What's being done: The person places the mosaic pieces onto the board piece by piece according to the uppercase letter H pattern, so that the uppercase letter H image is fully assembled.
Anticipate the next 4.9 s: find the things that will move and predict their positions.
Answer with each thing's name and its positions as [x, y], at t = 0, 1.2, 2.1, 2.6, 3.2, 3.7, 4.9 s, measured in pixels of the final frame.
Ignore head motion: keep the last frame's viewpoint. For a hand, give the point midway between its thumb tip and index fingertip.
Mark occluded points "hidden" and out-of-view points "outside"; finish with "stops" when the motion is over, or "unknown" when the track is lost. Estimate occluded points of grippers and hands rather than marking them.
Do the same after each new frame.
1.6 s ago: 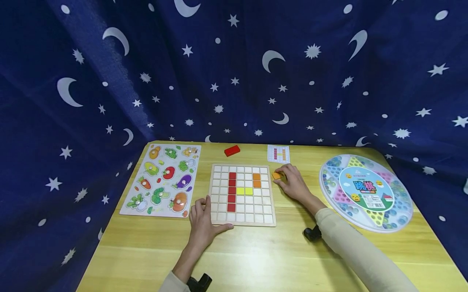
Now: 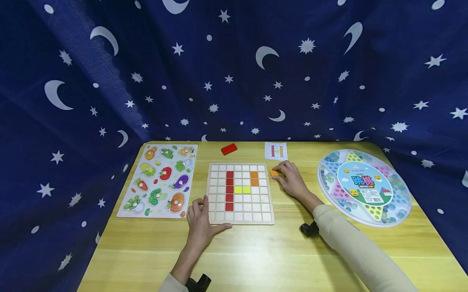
orange square mosaic tile: [274, 173] [275, 173] [267, 177] [261, 183] [256, 189] stops
right hand: [279, 175] [279, 175] [271, 179] [266, 185] [260, 192] stops

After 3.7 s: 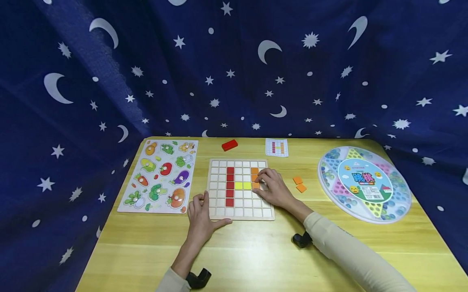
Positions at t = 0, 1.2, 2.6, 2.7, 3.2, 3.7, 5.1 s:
right hand: [260, 189] [260, 189] [270, 185] [276, 184] [294, 183] stops

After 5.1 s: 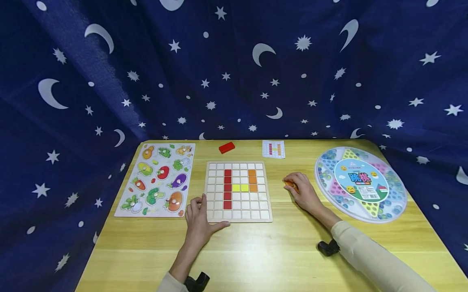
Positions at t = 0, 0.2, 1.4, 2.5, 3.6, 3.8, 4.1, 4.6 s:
orange square mosaic tile: [288, 184] [288, 184] [287, 184] [260, 191] [254, 196] stops
right hand: [291, 185] [291, 185] [291, 184] [262, 193] [255, 200] [255, 200] [262, 200] [297, 190]

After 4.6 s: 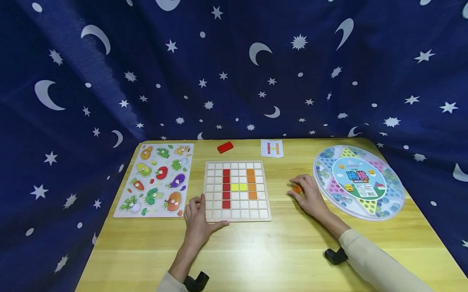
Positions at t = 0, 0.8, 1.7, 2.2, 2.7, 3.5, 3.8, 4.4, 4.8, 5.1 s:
orange square mosaic tile: [298, 189] [295, 189] [295, 188] [295, 188] [295, 189] [290, 189] [285, 189] [263, 192] [254, 200] [253, 202]
right hand: [296, 189] [299, 190] [299, 190] [299, 190] [299, 191] [294, 190] [289, 190] [266, 195] [258, 203] [255, 206]

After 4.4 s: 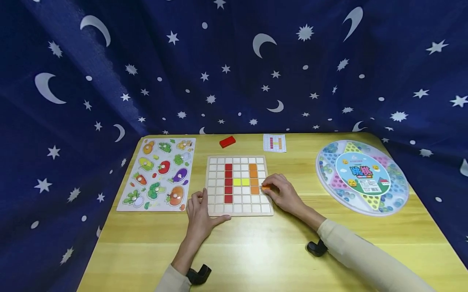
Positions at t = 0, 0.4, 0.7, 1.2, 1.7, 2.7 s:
orange square mosaic tile: [265, 188] [257, 196] [256, 198] stops
right hand: [269, 191] [260, 198] [257, 201] stops

